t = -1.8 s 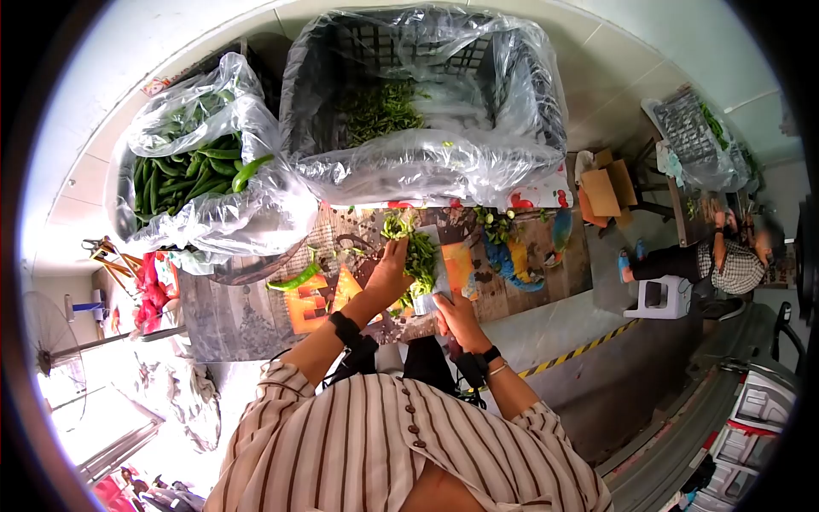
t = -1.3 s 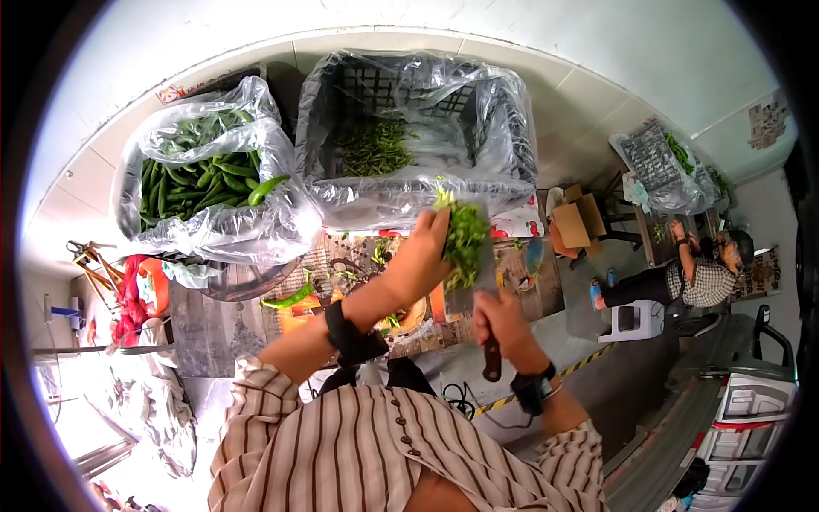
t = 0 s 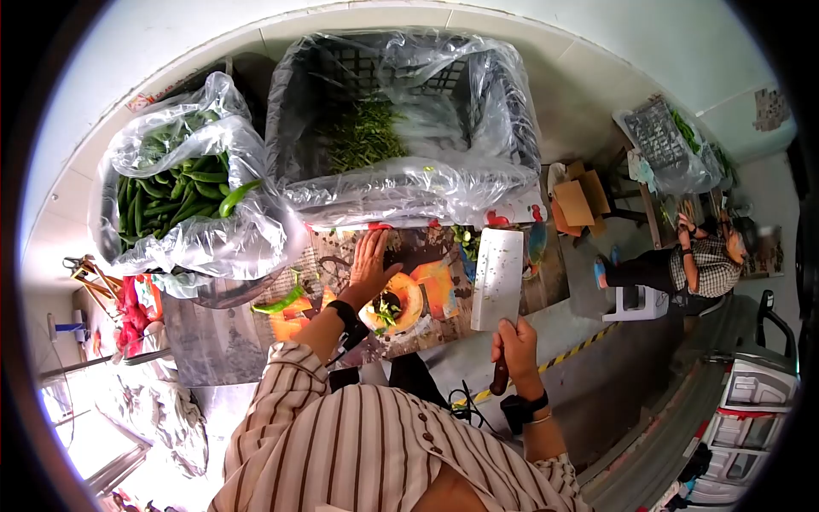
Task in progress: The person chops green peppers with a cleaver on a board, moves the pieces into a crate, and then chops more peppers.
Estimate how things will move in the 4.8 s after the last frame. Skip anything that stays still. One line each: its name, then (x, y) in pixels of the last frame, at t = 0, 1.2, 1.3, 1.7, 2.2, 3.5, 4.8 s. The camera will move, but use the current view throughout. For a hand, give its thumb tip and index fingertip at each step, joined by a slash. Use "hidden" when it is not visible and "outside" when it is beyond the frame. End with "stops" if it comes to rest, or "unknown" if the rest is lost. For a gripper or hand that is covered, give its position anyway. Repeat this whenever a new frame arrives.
steel cleaver with dark handle: (498, 284) (473, 311) (466, 314) (446, 316) (418, 310) (504, 195) (554, 313)
left hand: (399, 265)/(383, 229) (402, 263)/(399, 249) (396, 284)/(399, 270) (372, 337)/(362, 284) (385, 318)/(380, 277) (355, 289)/(352, 248) (461, 253)/(471, 232)
right hand: (503, 320)/(498, 330) (476, 340)/(476, 351) (471, 341)/(471, 351) (453, 336)/(453, 349) (426, 331)/(428, 342) (505, 235)/(504, 254) (545, 337)/(539, 342)

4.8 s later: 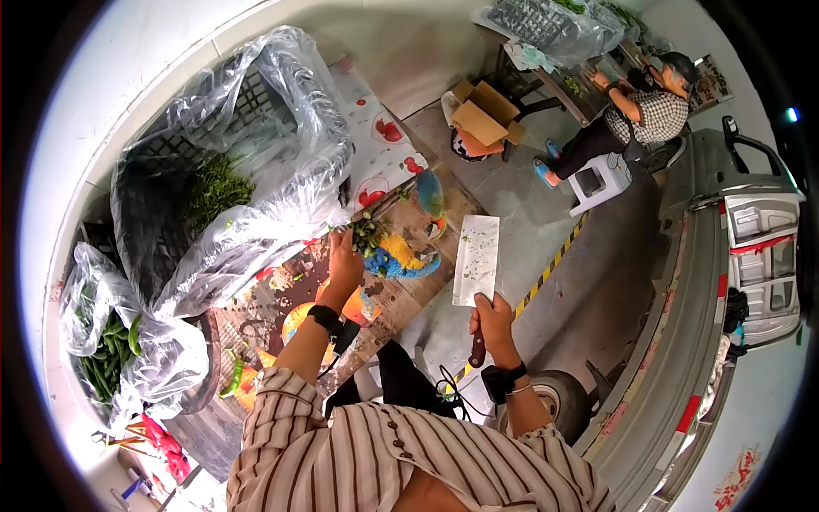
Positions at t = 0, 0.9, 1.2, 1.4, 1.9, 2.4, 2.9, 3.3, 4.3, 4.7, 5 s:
steel cleaver with dark handle: (476, 265) (371, 308) (318, 350) (303, 368) (297, 342) (295, 343) (290, 364) (356, 295) (308, 341) (294, 350) (296, 352)
long green pepper: (234, 379) (234, 379) (235, 375) (236, 375) (242, 379) (231, 388) (242, 390) (266, 359) (272, 355) (269, 356) (264, 357)
left hand: (353, 252)/(351, 226) (263, 378)/(254, 362) (248, 381)/(232, 367) (244, 377)/(234, 368) (250, 382)/(244, 372) (240, 391)/(231, 382) (248, 396)/(240, 388) (278, 363)/(273, 353) (287, 365)/(280, 357) (284, 365)/(278, 359) (280, 365)/(275, 360)
right hand: (478, 295)/(475, 304) (392, 327)/(398, 334) (344, 361)/(352, 364) (328, 375)/(337, 373) (320, 354)/(328, 357) (322, 355)/(329, 356) (314, 372)/(322, 374) (370, 318)/(376, 328) (334, 358)/(344, 355) (324, 361)/(323, 355) (322, 360)/(319, 353)

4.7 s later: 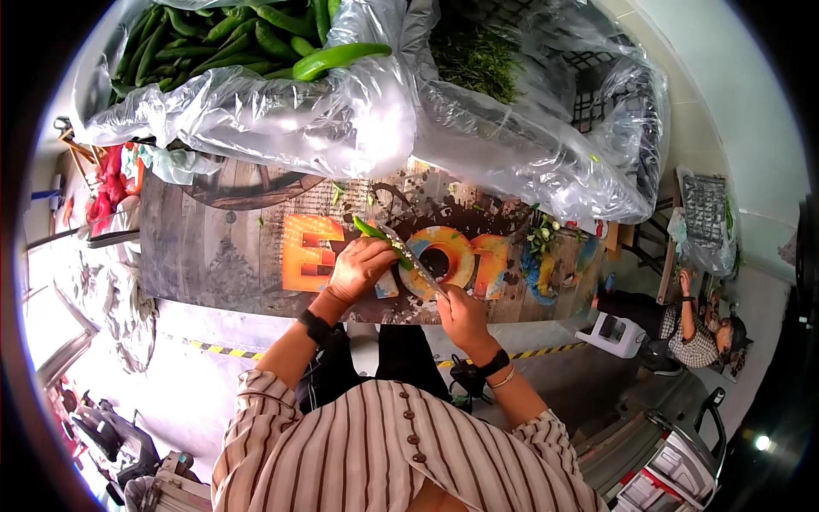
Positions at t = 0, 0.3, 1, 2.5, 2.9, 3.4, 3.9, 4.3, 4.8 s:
steel cleaver with dark handle: (413, 261) (412, 263) (408, 261) (408, 257) (410, 258) (407, 255) (399, 248) (395, 245) (350, 218)
long green pepper: (381, 241) (378, 237) (375, 234) (374, 236) (374, 236) (372, 234) (367, 233) (366, 232) (362, 227)
right hand: (439, 299)/(441, 293) (437, 297)/(438, 288) (437, 292)/(440, 282) (437, 288)/(439, 282) (436, 288)/(439, 281) (435, 287)/(438, 280) (424, 278)/(428, 273) (418, 270)/(423, 265) (381, 238)/(383, 235)

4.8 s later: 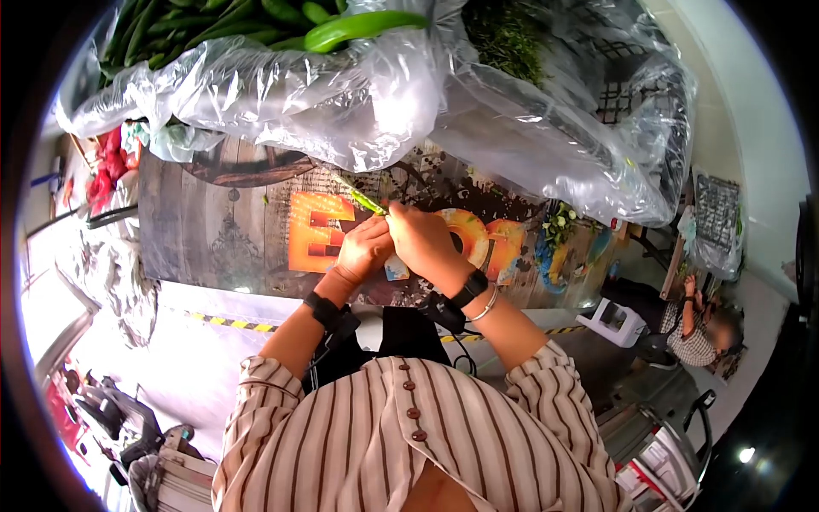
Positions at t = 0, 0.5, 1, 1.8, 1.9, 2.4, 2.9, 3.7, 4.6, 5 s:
steel cleaver with dark handle: (362, 198) (426, 245) (484, 292) (447, 263) (442, 260) (418, 230) (492, 272) (487, 273) (481, 274) (433, 244)
long green pepper: (375, 209) (393, 219) (398, 220) (397, 218) (397, 219) (395, 217) (395, 218) (392, 225) (396, 223) (388, 222)
left hand: (392, 242)/(392, 240) (397, 243)/(401, 239) (403, 241)/(405, 237) (398, 240)/(404, 234) (397, 241)/(403, 235) (400, 244)/(406, 237) (399, 240)/(405, 237) (409, 232)/(421, 221) (406, 241)/(419, 234) (397, 242)/(419, 235)
right hand: (395, 221)/(397, 217) (459, 279)/(460, 270) (504, 332)/(509, 325) (473, 297)/(478, 298) (470, 295)/(476, 293) (445, 262)/(448, 260) (491, 315)/(494, 312) (501, 314)/(505, 316) (481, 309)/(484, 295) (459, 291)/(464, 274)

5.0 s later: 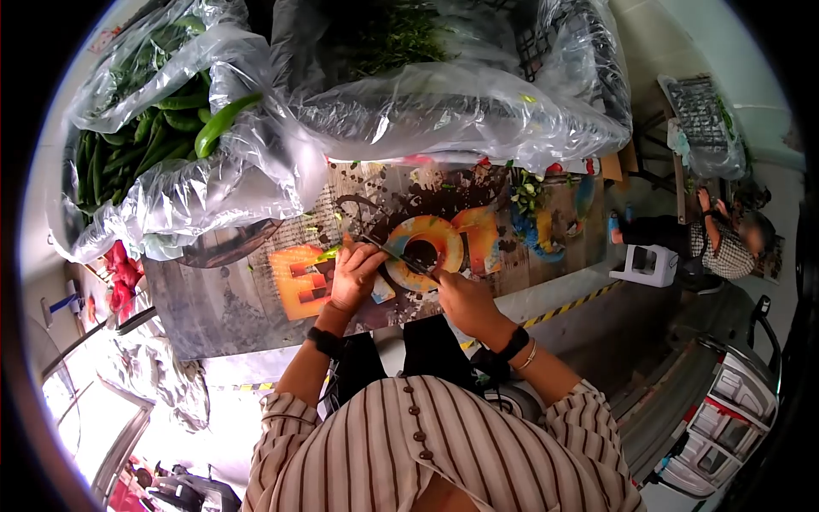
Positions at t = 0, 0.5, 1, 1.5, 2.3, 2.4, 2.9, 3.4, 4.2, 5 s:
steel cleaver with dark handle: (401, 257) (390, 258) (385, 249) (378, 241) (370, 224) (372, 236) (369, 233) (380, 240) (372, 231) (363, 229)
right hand: (440, 293)/(439, 275) (438, 287)/(437, 274) (426, 280)/(427, 272) (421, 270)/(423, 264) (408, 258)/(413, 251) (415, 269)/(419, 262) (406, 269)/(411, 263) (415, 276)/(422, 270) (403, 265)/(411, 261) (386, 262)/(396, 262)

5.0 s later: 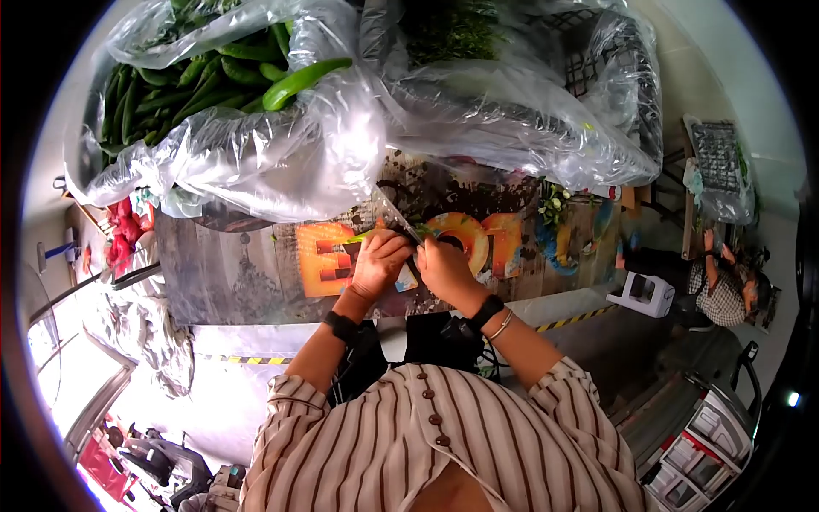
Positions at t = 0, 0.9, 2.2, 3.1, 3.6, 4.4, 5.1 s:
steel cleaver with dark handle: (399, 216) (401, 229) (393, 218) (392, 220) (387, 225) (381, 215) (389, 242)
long green pepper: (380, 237) (382, 238) (385, 236) (384, 234) (384, 239) (380, 239) (398, 238)
left hand: (401, 257)/(411, 248) (395, 249)/(399, 241) (392, 248)/(394, 243) (387, 249)/(390, 245) (385, 249)/(389, 244) (376, 257)/(378, 244) (380, 249)/(378, 243)
right hand: (417, 252)/(426, 253) (431, 270)/(438, 266) (410, 247)/(417, 247) (407, 248)/(416, 250) (414, 263)/(423, 263) (398, 245)/(408, 245) (421, 273)/(422, 266)

